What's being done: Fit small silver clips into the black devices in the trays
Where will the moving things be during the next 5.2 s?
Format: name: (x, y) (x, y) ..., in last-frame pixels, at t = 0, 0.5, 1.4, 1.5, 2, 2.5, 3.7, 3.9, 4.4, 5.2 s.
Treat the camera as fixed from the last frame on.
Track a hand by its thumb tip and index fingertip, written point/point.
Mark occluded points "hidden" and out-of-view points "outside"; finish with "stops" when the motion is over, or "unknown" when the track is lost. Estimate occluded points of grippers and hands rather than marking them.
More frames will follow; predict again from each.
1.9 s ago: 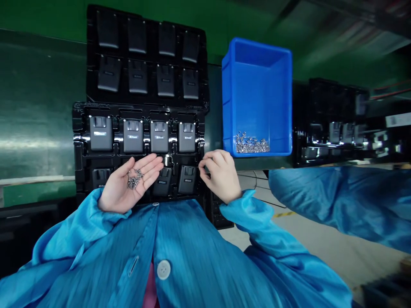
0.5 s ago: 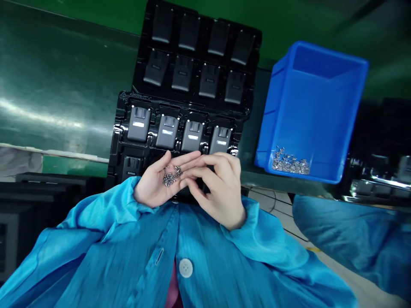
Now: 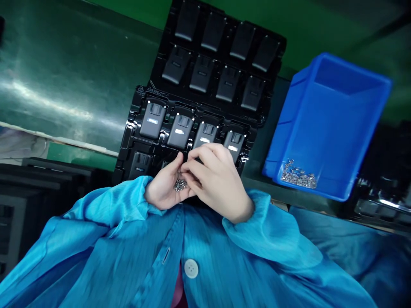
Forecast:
handful of small silver clips: (180, 184) (181, 184) (168, 171) (166, 168) (165, 170) (166, 171) (173, 175) (173, 177) (174, 181) (168, 185)
left hand: (182, 156)/(196, 165) (183, 157)/(200, 167) (173, 147)/(195, 152) (170, 145)/(190, 149) (168, 146)/(190, 150) (169, 147)/(191, 151) (172, 150)/(201, 154) (173, 150)/(202, 153) (176, 154)/(198, 160) (176, 164)/(200, 174)
right hand: (184, 170)/(183, 172) (185, 173)/(184, 176) (235, 176)/(232, 178) (230, 178)/(227, 179) (224, 174)/(221, 177) (226, 175)/(222, 176) (199, 176)/(197, 178) (189, 171)/(186, 174) (183, 167)/(183, 170) (213, 173)/(210, 175)

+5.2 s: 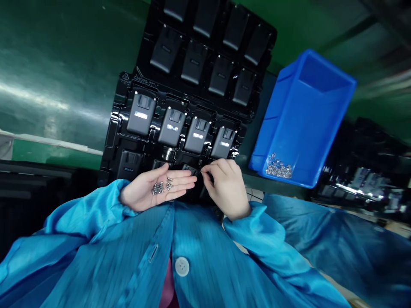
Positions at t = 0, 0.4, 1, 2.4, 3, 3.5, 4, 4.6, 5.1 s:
handful of small silver clips: (161, 187) (163, 187) (164, 187) (159, 190) (162, 192) (162, 193) (162, 192) (150, 188) (139, 177)
black rectangular device: (187, 173) (187, 173) (187, 173) (187, 173) (187, 173) (187, 173) (187, 173) (187, 173) (188, 184)
left hand: (169, 163)/(193, 173) (174, 167)/(192, 174) (174, 167)/(190, 174) (170, 169)/(190, 178) (176, 177)/(189, 181) (176, 177)/(188, 181) (175, 177)/(189, 180) (162, 171)/(180, 173) (150, 156)/(156, 166)
right hand: (206, 170)/(203, 172) (203, 168)/(200, 171) (200, 167)/(197, 167) (194, 166)/(191, 168) (187, 164)/(187, 169) (188, 163)/(186, 165) (187, 163)/(186, 166) (186, 171)/(182, 166) (187, 182)/(192, 174)

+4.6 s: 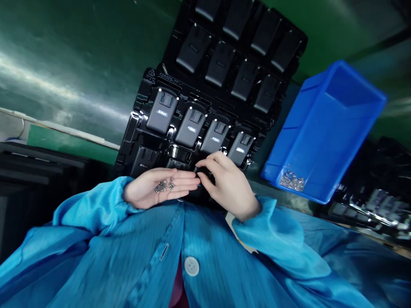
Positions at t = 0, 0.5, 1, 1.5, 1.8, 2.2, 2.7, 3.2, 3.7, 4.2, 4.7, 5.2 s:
handful of small silver clips: (164, 186) (156, 173) hidden hidden hidden hidden hidden hidden hidden hidden hidden hidden
black rectangular device: (200, 178) (201, 185) (200, 171) (179, 150) (175, 148) (188, 163) (203, 175) (199, 176) stops
left hand: (178, 170)/(195, 174) (167, 153)/(174, 164) (192, 159)/(174, 176) (179, 148)/(155, 160) (174, 148)/(150, 160) (190, 160)/(171, 169) (196, 172)/(193, 174) (208, 182)/(208, 181) (222, 187)/(206, 193) (209, 181)/(197, 187) (199, 190)/(204, 184) (198, 188)/(203, 179)
right hand: (201, 172)/(196, 167) (200, 183)/(206, 176) (194, 154)/(202, 147) (200, 175)/(199, 174) (193, 175)/(192, 175) (192, 175)/(192, 177) (235, 188)/(237, 188) (240, 188)/(244, 190) (214, 190)/(217, 193) (208, 186)/(209, 188) (210, 166)/(208, 169) (205, 159)/(204, 163)

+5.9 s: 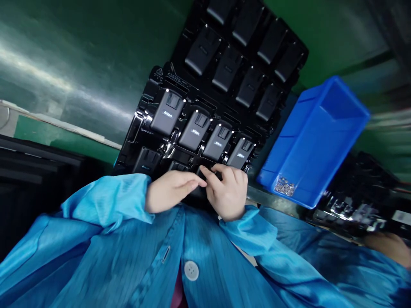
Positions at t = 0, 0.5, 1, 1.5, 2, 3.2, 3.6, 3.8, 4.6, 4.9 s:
handful of small silver clips: hidden (166, 173) (168, 176) (159, 170) (147, 164) (161, 171) (161, 171) (162, 170) (123, 152) (125, 152)
left hand: (198, 183)/(206, 188) (173, 147)/(199, 149) (171, 147)/(201, 149) (160, 140)/(187, 138) (147, 135)/(171, 129) (161, 142)/(191, 139) (160, 141)/(190, 138) (160, 142)/(187, 138) (109, 124)/(130, 110) (110, 125)/(130, 109)
right hand: (208, 175)/(202, 166) (197, 178)/(196, 177) (181, 170)/(180, 173) (198, 168)/(195, 170) (195, 168)/(193, 171) (171, 172)/(170, 174) (171, 171)/(169, 172) (173, 171)/(171, 173) (176, 159)/(177, 163) (174, 158)/(176, 162)

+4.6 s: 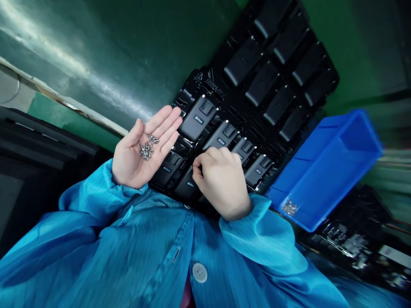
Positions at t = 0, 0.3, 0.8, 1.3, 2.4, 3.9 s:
handful of small silver clips: (148, 149) (149, 149) (161, 158) (173, 169) (174, 170) (176, 174)
left hand: (141, 118)/(162, 107) (141, 119)/(161, 106) (159, 128)/(184, 119) (173, 139)/(203, 132) (174, 139)/(208, 135) (179, 142)/(212, 142)
right hand: (198, 163)/(197, 167) (195, 162)/(196, 167) (203, 162)/(202, 167) (182, 168)/(180, 171) (181, 168)/(181, 172) (186, 171)/(182, 177)

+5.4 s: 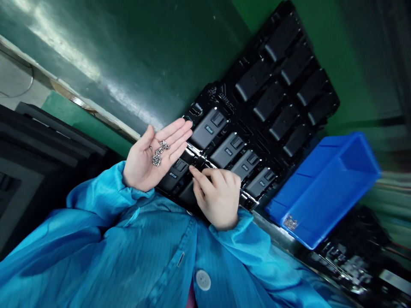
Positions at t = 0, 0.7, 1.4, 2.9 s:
handful of small silver clips: (159, 154) (182, 174) (180, 173) (150, 145)
left hand: (153, 124)/(177, 118) (181, 143)/(217, 144) (179, 142)/(213, 141) (136, 120)/(158, 109)
right hand: (196, 177)/(192, 168) (189, 170)/(189, 174) (189, 169)/(187, 173) (180, 152)/(181, 158)

